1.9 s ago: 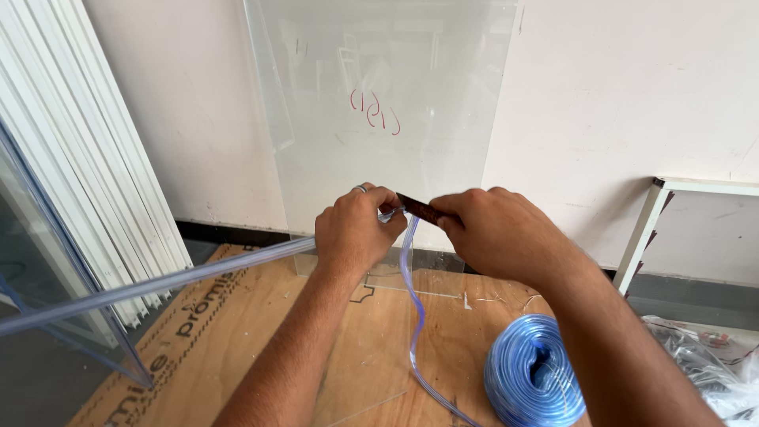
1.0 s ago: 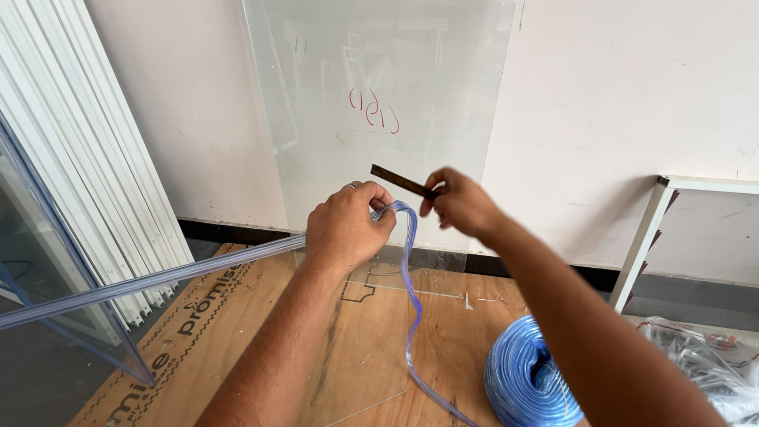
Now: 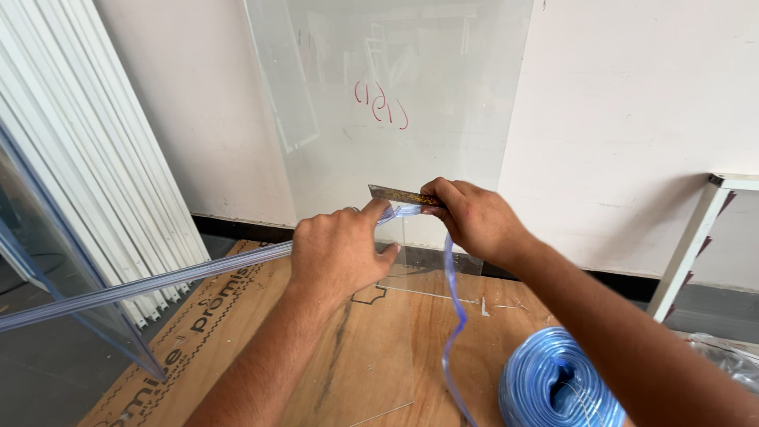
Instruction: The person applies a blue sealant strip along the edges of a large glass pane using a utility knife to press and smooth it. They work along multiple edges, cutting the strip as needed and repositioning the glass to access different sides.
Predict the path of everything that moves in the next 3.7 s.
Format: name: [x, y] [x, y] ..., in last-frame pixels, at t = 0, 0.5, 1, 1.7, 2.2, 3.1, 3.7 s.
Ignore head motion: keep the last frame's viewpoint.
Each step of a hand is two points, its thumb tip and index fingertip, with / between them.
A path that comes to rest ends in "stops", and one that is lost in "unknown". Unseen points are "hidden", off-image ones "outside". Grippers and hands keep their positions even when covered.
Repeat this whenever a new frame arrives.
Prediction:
dark utility knife blade: [409, 197] [406, 220] [412, 220] [461, 228] [414, 238] [409, 256] [430, 259]
translucent blue sealant strip: [406, 210] [397, 222] [394, 220] [388, 221] [390, 224] [391, 237] [410, 242]
large clear glass pane: [208, 359] [203, 362] [178, 369] [173, 369] [200, 351] outside [118, 419]
left hand: [392, 250]/[378, 214] [388, 250]/[377, 209] [380, 251]/[371, 203] [394, 232]/[371, 219] [394, 231]/[369, 213] [385, 266]/[364, 211] outside
right hand: [427, 211]/[431, 193] [413, 237]/[412, 233] [412, 238]/[404, 225] [438, 249]/[429, 245] [411, 265]/[399, 241] [389, 280]/[387, 276] [400, 285]/[405, 287]

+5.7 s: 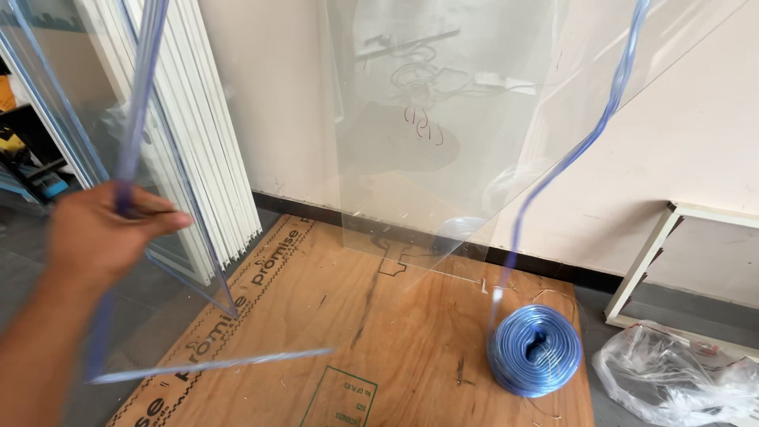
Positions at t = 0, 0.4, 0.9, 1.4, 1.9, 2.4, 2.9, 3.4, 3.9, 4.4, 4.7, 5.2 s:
translucent blue sealant strip: [611, 107] [503, 110] [340, 81] outside outside outside outside outside outside outside outside outside
large clear glass pane: [368, 154] [362, 133] [318, 161] [288, 99] [301, 94] [301, 92] [306, 89] [319, 86] [312, 84] [307, 84] [308, 80] [311, 75]
left hand: [180, 220]/[157, 213] [262, 244]/[255, 243] [240, 257]/[212, 251] outside outside outside outside outside outside outside outside outside
right hand: outside/[483, 4] [341, 18]/[356, 12] outside outside outside outside outside outside outside outside outside outside

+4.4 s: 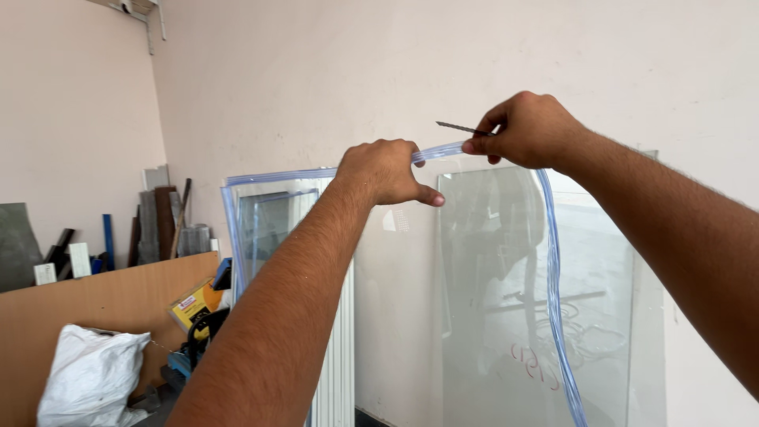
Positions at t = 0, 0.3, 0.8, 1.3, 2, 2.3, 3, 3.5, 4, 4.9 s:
dark utility knife blade: [467, 129] [497, 160] [542, 127] [544, 125] [543, 148] [632, 153] [609, 124] [613, 117] [631, 107] [595, 120]
translucent blue sealant strip: [441, 151] [452, 170] [482, 152] [493, 148] [513, 160] [552, 165] [562, 146] [566, 150] [593, 142] [577, 148]
large clear glass pane: [403, 320] [404, 317] [407, 315] [399, 315] [397, 311] [393, 311] [387, 308] [378, 312] [374, 303] [372, 297]
left hand: [439, 212]/[406, 171] [443, 214]/[413, 170] [453, 209]/[406, 183] [477, 207]/[434, 175] [516, 210]/[481, 164] [519, 208]/[474, 175] [555, 214]/[502, 178] [559, 210]/[502, 180] [591, 211]/[546, 165] [574, 206]/[543, 163]
right hand: [466, 152]/[488, 148] [501, 182]/[513, 189] [543, 148]/[561, 146] [542, 147]/[560, 145] [539, 169]/[557, 177] [633, 177]/[627, 193] [603, 150]/[633, 147] [611, 148]/[626, 145] [625, 138]/[618, 137] [616, 144]/[601, 143]

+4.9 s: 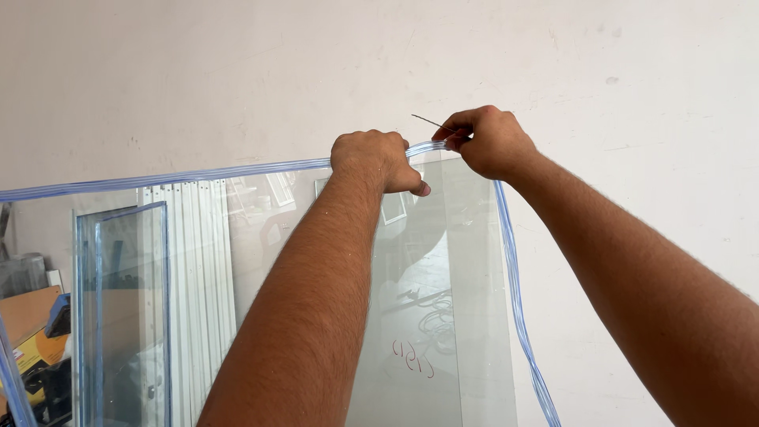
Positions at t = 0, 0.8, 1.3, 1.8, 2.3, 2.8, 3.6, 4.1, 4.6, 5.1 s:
dark utility knife blade: [434, 122] [429, 126] [438, 147] [441, 143] [327, 147] [330, 143] [330, 140] [413, 135] [463, 115] [436, 126]
translucent blue sealant strip: [422, 147] [423, 146] [417, 147] [366, 159] [314, 164] [284, 159] [278, 158] [351, 156] [417, 160] [419, 159]
large clear glass pane: [237, 314] [234, 311] [227, 308] [283, 313] [277, 321] [289, 308] [303, 303] [270, 317] [218, 318] [213, 319]
left hand: [423, 200]/[398, 162] [427, 193]/[387, 164] [429, 194]/[390, 161] [322, 192]/[277, 163] [305, 198]/[268, 160] [245, 204]/[197, 160] [189, 192]/[136, 169] [307, 166]/[309, 167] [408, 160]/[397, 163] [401, 160]/[400, 159]
right hand: [452, 143]/[442, 142] [447, 137]/[434, 138] [467, 151]/[440, 146] [470, 154]/[446, 145] [369, 160]/[344, 154] [360, 153]/[340, 148] [362, 154]/[345, 150] [423, 146]/[404, 146] [457, 136]/[447, 140] [458, 145]/[453, 142]

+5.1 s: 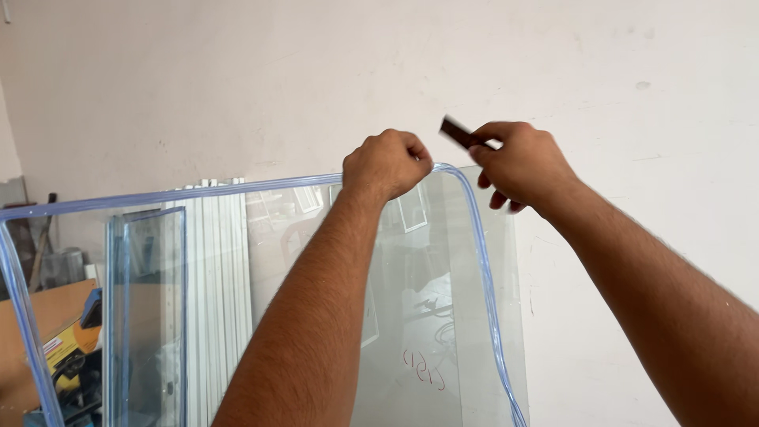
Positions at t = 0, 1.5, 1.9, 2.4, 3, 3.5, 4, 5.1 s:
dark utility knife blade: [463, 135] [446, 155] [441, 155] [434, 150] [439, 149] [448, 152] [446, 151] [470, 138]
translucent blue sealant strip: [444, 167] [455, 172] [453, 171] [444, 169] [448, 168] [457, 166] [458, 167] [467, 171]
large clear glass pane: [243, 320] [238, 313] [241, 311] [237, 307] [239, 313] [242, 310] [245, 311] [361, 295]
left hand: [426, 168]/[425, 167] [439, 171]/[428, 168] [440, 171]/[426, 165] [435, 168]/[422, 162] [441, 168]/[428, 160] [442, 166]/[427, 161] [442, 168]/[430, 162] [457, 170]/[444, 167]
right hand: [484, 154]/[478, 150] [463, 158]/[463, 156] [458, 160]/[457, 158] [450, 159]/[450, 158] [455, 156]/[452, 156] [468, 154]/[468, 150] [465, 158]/[462, 152] [472, 153]/[481, 147]

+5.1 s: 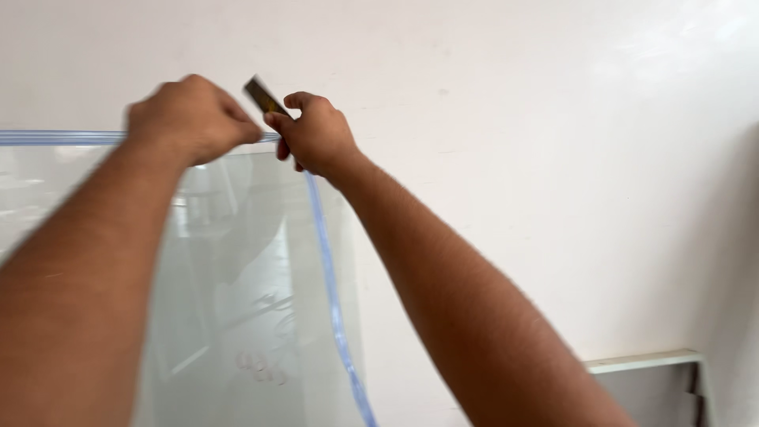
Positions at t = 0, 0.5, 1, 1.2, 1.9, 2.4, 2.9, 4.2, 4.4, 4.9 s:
dark utility knife blade: [267, 102] [221, 80] [286, 79] [310, 78] [277, 122] [260, 112] [262, 117] [265, 119] [251, 122] [258, 119]
translucent blue sealant strip: [270, 138] [212, 131] [292, 199] [313, 118] [270, 134] [252, 131] [271, 135] [275, 137] [292, 158] [270, 138]
large clear glass pane: [166, 297] [210, 268] [262, 239] [215, 257] [42, 323] [23, 327] [15, 329] [8, 338] [12, 339] [3, 340]
left hand: [259, 137]/[245, 135] [268, 122]/[262, 115] [308, 111]/[306, 104] [292, 119]/[290, 112] [262, 140]/[250, 137] [262, 140]/[248, 142] [257, 139]/[247, 141] [254, 137]/[243, 140] [253, 134]/[242, 137] [247, 135]/[236, 143]
right hand: [271, 118]/[281, 113] [227, 119]/[228, 135] [234, 95]/[234, 94] [328, 113]/[328, 117] [300, 138]/[298, 133] [283, 131]/[281, 135] [282, 120]/[277, 128] [286, 111]/[281, 121] [271, 120]/[281, 137] [279, 112]/[281, 122]

